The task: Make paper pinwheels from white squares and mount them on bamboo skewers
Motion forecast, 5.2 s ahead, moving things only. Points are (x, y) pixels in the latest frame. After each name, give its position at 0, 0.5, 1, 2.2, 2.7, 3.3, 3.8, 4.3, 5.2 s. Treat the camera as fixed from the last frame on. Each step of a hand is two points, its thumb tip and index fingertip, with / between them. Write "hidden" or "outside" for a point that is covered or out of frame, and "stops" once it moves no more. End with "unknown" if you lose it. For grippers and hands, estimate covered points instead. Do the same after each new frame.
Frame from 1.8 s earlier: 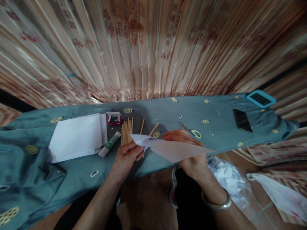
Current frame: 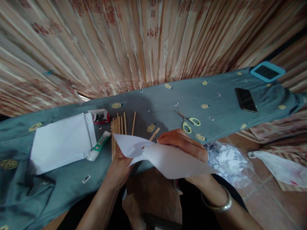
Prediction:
white paper pinwheel: (153, 153) (154, 149) (154, 147) (156, 131) (156, 132) (155, 133) (155, 132) (155, 132) (159, 128)
bamboo skewer: (152, 137) (157, 134) (158, 133) hidden hidden hidden hidden hidden (139, 148)
left hand: (146, 152)/(144, 146) (147, 157)/(139, 164) (147, 157)/(141, 163) (145, 154)/(144, 162) (145, 154)/(145, 161) (145, 154)/(146, 157) (144, 154)/(145, 160) (146, 154)/(146, 161) (139, 148)/(131, 133)
right hand: (164, 154)/(159, 144) (165, 151)/(159, 140) (164, 150)/(161, 140) (158, 134)/(158, 130) (157, 134)/(157, 132) (156, 134)/(157, 133) (156, 133)/(155, 131) (155, 133)/(156, 132) (159, 128)/(160, 127)

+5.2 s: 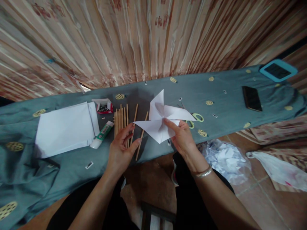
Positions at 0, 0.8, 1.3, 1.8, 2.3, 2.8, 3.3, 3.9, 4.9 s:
white paper pinwheel: (163, 119) (158, 118) (155, 119) (151, 120) (142, 116) (136, 112) (136, 112) stops
small metal thumbtack: hidden hidden hidden hidden (166, 123) (158, 128) (158, 126) (158, 128) hidden
left hand: (142, 138)/(134, 124) (148, 119)/(153, 120) (154, 128)/(152, 121) (151, 125)/(149, 121) (142, 120)/(140, 115) (136, 115)/(133, 114) (137, 116)/(134, 114) stops
right hand: (164, 119)/(164, 119) (160, 117)/(159, 119) (157, 119)/(156, 120) (158, 119)/(156, 118) (168, 123)/(166, 124) (161, 128)/(160, 128) (161, 128)/(162, 124) (159, 130)/(160, 126) (158, 131)/(158, 131)

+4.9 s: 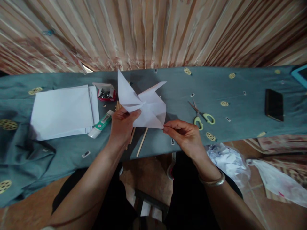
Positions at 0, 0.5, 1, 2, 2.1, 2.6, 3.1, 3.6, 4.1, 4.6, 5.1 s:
white paper pinwheel: (143, 105) (144, 106) (148, 111) (151, 112) (153, 113) (157, 117) (161, 120) (160, 121) (156, 121) stops
left hand: (143, 110)/(140, 105) (144, 111)/(141, 106) (150, 117)/(147, 110) (152, 119)/(149, 113) (153, 120)/(151, 113) (159, 125)/(156, 119) (162, 129)/(158, 121) (163, 128)/(158, 120) (161, 126)/(156, 117) (162, 128)/(156, 120) (161, 128)/(156, 121)
right hand: (163, 129)/(163, 128) (164, 130)/(163, 128) (166, 130)/(168, 126) (174, 126)/(172, 117) (173, 130)/(170, 119) (169, 128)/(168, 126) (165, 123)/(165, 123) (163, 123)/(165, 123) (161, 124)/(163, 124) stops

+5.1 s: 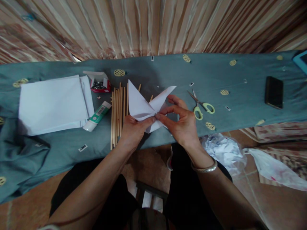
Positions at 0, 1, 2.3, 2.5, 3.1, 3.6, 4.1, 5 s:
white paper pinwheel: (153, 112) (141, 104) (142, 104) (143, 104) (149, 112) stops
small metal thumbtack: hidden (173, 112) (169, 114) (168, 114) (153, 116) stops
left hand: (159, 117)/(153, 110) (145, 108)/(136, 99) (147, 108)/(137, 99) (148, 108)/(139, 100) (154, 114)/(145, 111) (153, 116)/(146, 111) (154, 115)/(147, 111) (155, 115)/(149, 111)
right hand: (158, 115)/(160, 115) (176, 114)/(172, 113) (172, 115)/(169, 116) (172, 115)/(169, 116) (156, 119)/(153, 117) stops

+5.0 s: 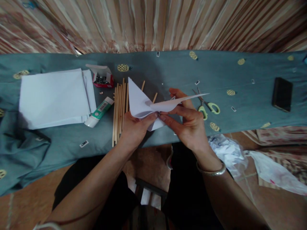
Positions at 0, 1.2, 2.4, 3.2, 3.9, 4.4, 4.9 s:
white paper pinwheel: (154, 110) (155, 109) (156, 108) (157, 111) (155, 109) (148, 101) (146, 95)
small metal thumbtack: (159, 114) (160, 113) (161, 112) (163, 116) (160, 113) (158, 135) (158, 134)
left hand: (160, 113)/(153, 108) (161, 114)/(153, 108) (162, 113)/(155, 108) (165, 117)/(158, 108) (160, 112)/(154, 106) (155, 102)/(149, 96) (150, 97)/(145, 92)
right hand: (161, 118)/(159, 115) (162, 116)/(163, 116) (162, 115)/(166, 108) (164, 117)/(165, 107) (163, 113)/(171, 101) (170, 107)/(167, 104) (158, 136)/(155, 137)

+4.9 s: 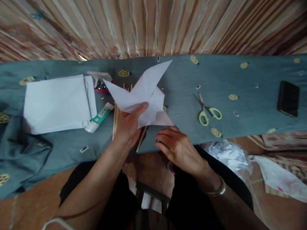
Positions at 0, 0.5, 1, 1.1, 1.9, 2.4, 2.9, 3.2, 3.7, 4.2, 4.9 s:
white paper pinwheel: (145, 102) (148, 104) (149, 106) (149, 106) (148, 106) (160, 106) (163, 107) (163, 107) (163, 109) stops
small metal thumbtack: (157, 141) hidden hidden hidden hidden hidden (169, 128) (170, 126) (168, 120) stops
left hand: (149, 104)/(145, 98) (151, 107)/(145, 100) (152, 109)/(147, 103) (152, 110)/(147, 103) (152, 111)/(150, 106) (145, 111)/(121, 82) (167, 128)/(171, 124) (167, 124)/(172, 123) (166, 119)/(169, 120) stops
right hand: (158, 142)/(155, 143) (171, 129)/(168, 130) (171, 132)/(172, 127) (171, 131)/(171, 128) (173, 131)/(171, 129) (176, 127)/(177, 125) (170, 131)/(171, 125) (170, 128)/(171, 124) (172, 121)/(169, 120) stops

